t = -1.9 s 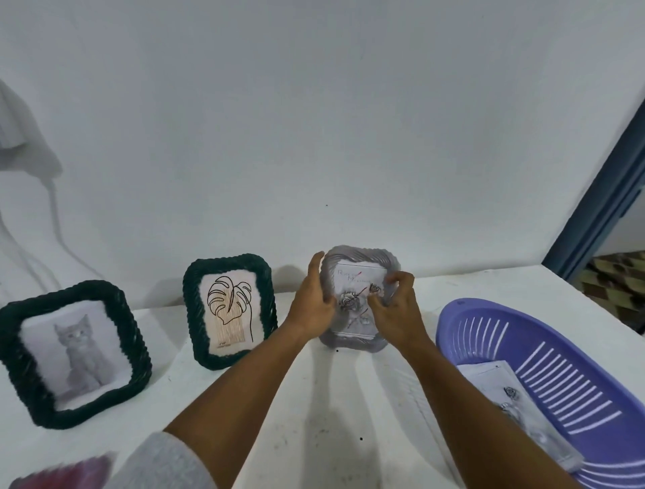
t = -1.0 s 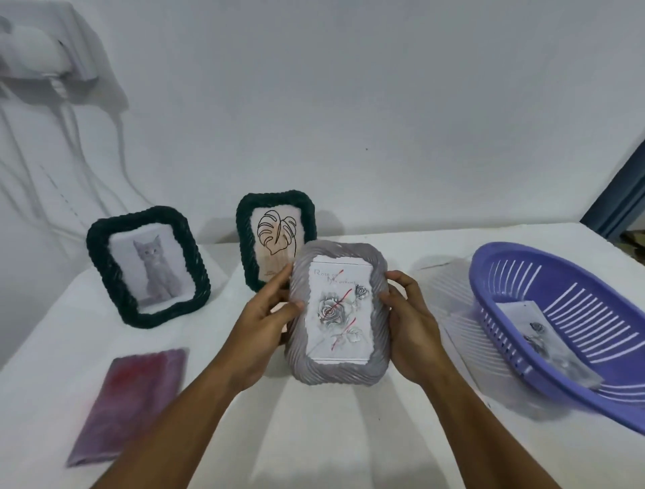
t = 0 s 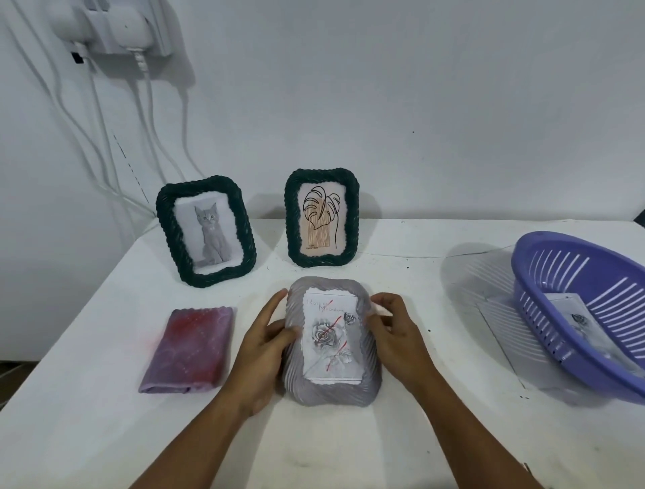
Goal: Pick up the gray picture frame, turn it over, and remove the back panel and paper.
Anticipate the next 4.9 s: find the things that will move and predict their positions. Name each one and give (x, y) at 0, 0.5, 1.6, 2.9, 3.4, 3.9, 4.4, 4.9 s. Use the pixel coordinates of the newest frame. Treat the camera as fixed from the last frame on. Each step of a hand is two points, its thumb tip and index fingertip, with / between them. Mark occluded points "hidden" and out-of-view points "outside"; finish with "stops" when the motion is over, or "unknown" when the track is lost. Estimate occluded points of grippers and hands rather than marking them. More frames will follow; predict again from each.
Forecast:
gray picture frame: (332, 341) (361, 309) (331, 363) (330, 358) (329, 352) (328, 354) (331, 352) (333, 351)
brown back panel: hidden (357, 314) (330, 360) (329, 357) (328, 352) (328, 352) (328, 352) (331, 347)
left hand: (299, 329)/(291, 289) (334, 300)/(350, 282) (304, 332)/(299, 315) (305, 331)/(302, 298) (300, 415)/(297, 373) (302, 422)/(304, 398) (304, 421)/(309, 391) (360, 366)/(311, 321)
right hand: (368, 311)/(368, 301) (353, 264)/(357, 256) (349, 326)/(351, 311) (350, 321)/(346, 303) (359, 417)/(361, 376) (361, 418)/(361, 396) (364, 412)/(361, 386) (376, 336)/(370, 319)

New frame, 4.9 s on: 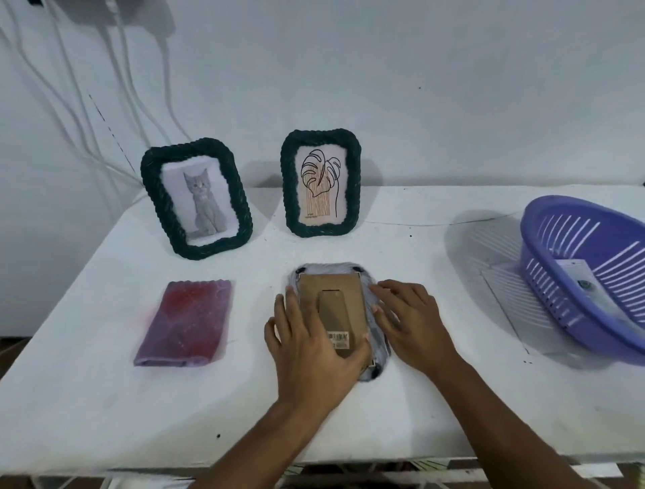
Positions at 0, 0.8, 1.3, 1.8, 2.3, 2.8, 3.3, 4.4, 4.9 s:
gray picture frame: (336, 322) (336, 322) (337, 323) (337, 322) (342, 325) (349, 314) stops
brown back panel: (334, 318) (335, 318) (336, 319) (335, 319) (320, 290) (254, 308) (261, 320) stops
white paper with rose print: hidden hidden hidden hidden (351, 315) (351, 315) (351, 315) (346, 310) (343, 295)
left hand: (365, 336)/(313, 292) (356, 338)/(319, 321) (355, 339)/(321, 322) (359, 339)/(321, 326) (341, 319)/(302, 296) (275, 322)/(240, 313) (288, 333)/(242, 325) (333, 309)/(320, 297) (334, 292)/(325, 264)
right hand: (379, 306)/(373, 289) (379, 306)/(373, 287) (379, 307)/(373, 287) (380, 308)/(373, 288) (379, 305)/(373, 288) (392, 296)/(385, 281) (384, 287)/(384, 282) (367, 306)/(374, 286) (365, 287)/(358, 268)

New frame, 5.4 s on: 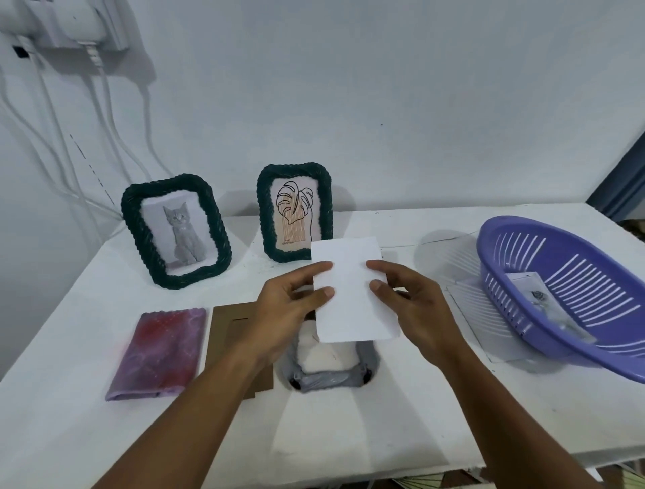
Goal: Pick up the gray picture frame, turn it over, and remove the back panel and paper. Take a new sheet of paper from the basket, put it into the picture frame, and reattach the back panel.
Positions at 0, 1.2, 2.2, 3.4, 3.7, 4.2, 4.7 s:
white paper with rose print: (354, 289) (493, 316) (489, 323) stops
white paper with rose print: (547, 307) hidden (541, 310) (498, 253) (423, 274) (332, 336) (327, 334)
left hand: (331, 293)/(331, 267) (489, 312)/(476, 292) (518, 278)/(502, 259) (465, 238)/(465, 224) (389, 258)/(386, 245) (306, 321)/(302, 309) (301, 311)/(300, 304)
right hand: (373, 279)/(367, 263) (509, 274)/(505, 258) (537, 307)/(545, 277) (523, 251)/(512, 225) (441, 265)/(433, 242) (356, 324)/(352, 310) (344, 323)/(344, 301)

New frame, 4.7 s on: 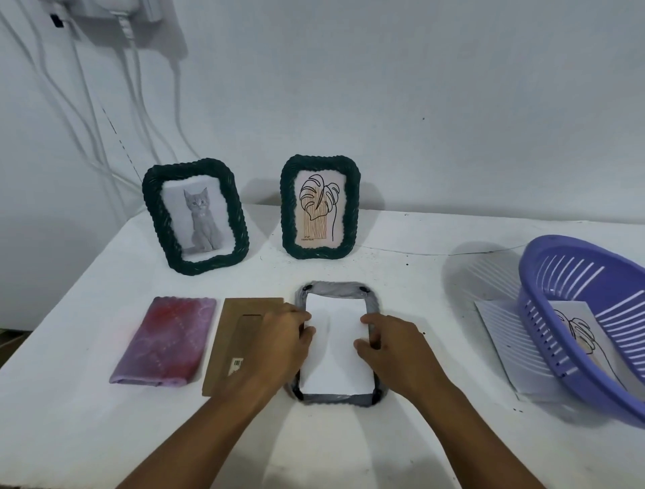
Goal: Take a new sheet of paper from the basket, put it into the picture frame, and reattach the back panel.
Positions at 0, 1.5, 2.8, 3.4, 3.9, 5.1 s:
brown back panel: (243, 344) (243, 344) (249, 343) (305, 335) (339, 336) (338, 337)
left hand: (312, 316)/(312, 307) (317, 313)/(316, 301) (262, 361)/(232, 356) (318, 344)/(288, 335) (358, 352)/(323, 347) (359, 354)/(318, 350)
right hand: (357, 334)/(359, 310) (359, 321)/(363, 305) (392, 333)/(388, 322) stops

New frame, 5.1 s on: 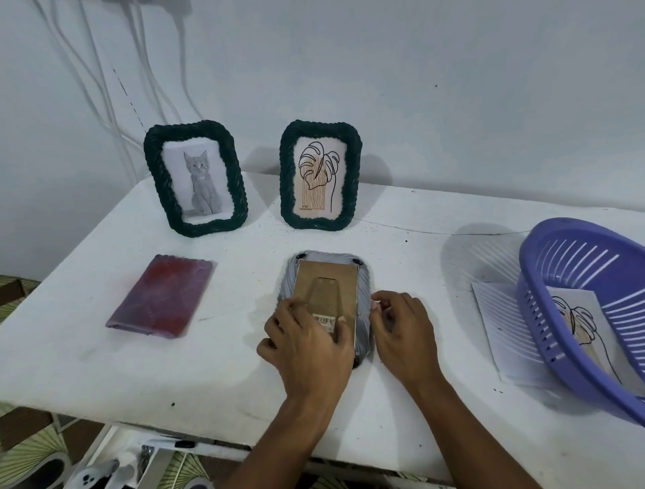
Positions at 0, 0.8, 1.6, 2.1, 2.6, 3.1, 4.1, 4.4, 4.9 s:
left hand: (342, 323)/(304, 316) (297, 313)/(297, 304) (308, 274)/(303, 246) (309, 274)/(309, 248) (309, 275)/(310, 257) (283, 328)/(298, 303) (284, 353)/(288, 335) (288, 351)/(289, 338) (290, 342)/(289, 340)
right hand: (375, 310)/(373, 298) (354, 315)/(368, 291) (342, 279)/(357, 253) (343, 279)/(353, 260) (344, 279)/(353, 260) (351, 305)/(352, 279) (354, 361)/(351, 348) (350, 360)/(349, 350) (348, 356)/(347, 347)

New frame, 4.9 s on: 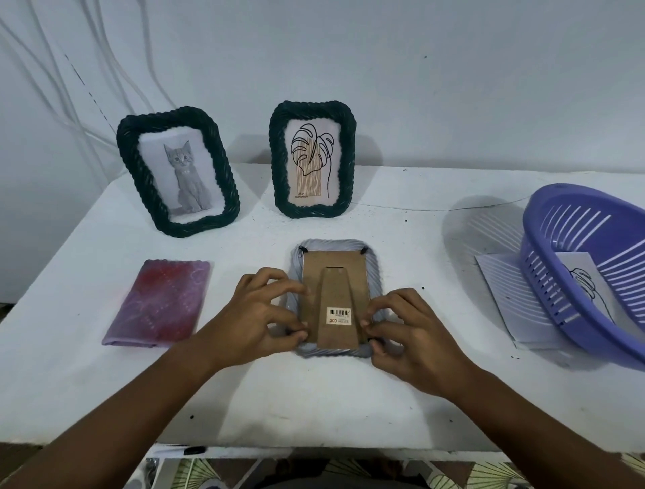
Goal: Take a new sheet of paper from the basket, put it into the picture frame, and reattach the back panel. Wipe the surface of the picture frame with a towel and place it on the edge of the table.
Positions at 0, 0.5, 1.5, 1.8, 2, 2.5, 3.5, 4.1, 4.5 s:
gray picture frame: (336, 297) (336, 298) (338, 299) (337, 294) (325, 285) (260, 281) (323, 307) stops
brown back panel: (335, 297) (335, 298) (338, 298) (334, 293) (324, 286) (252, 303) hidden hidden hidden
left hand: (308, 336)/(306, 334) (301, 335)/(308, 326) (308, 335)/(315, 320) (322, 283)/(326, 279) (329, 250)/(335, 239) (250, 226)/(255, 200) (286, 285)/(292, 269) (193, 311)/(170, 294) (176, 337)/(168, 313)
right hand: (367, 342)/(365, 334) (369, 341)/(366, 332) (373, 274)/(377, 264) (374, 260)/(374, 260) (365, 238)/(355, 240) (268, 258)/(288, 220) (366, 294)/(363, 273) stops

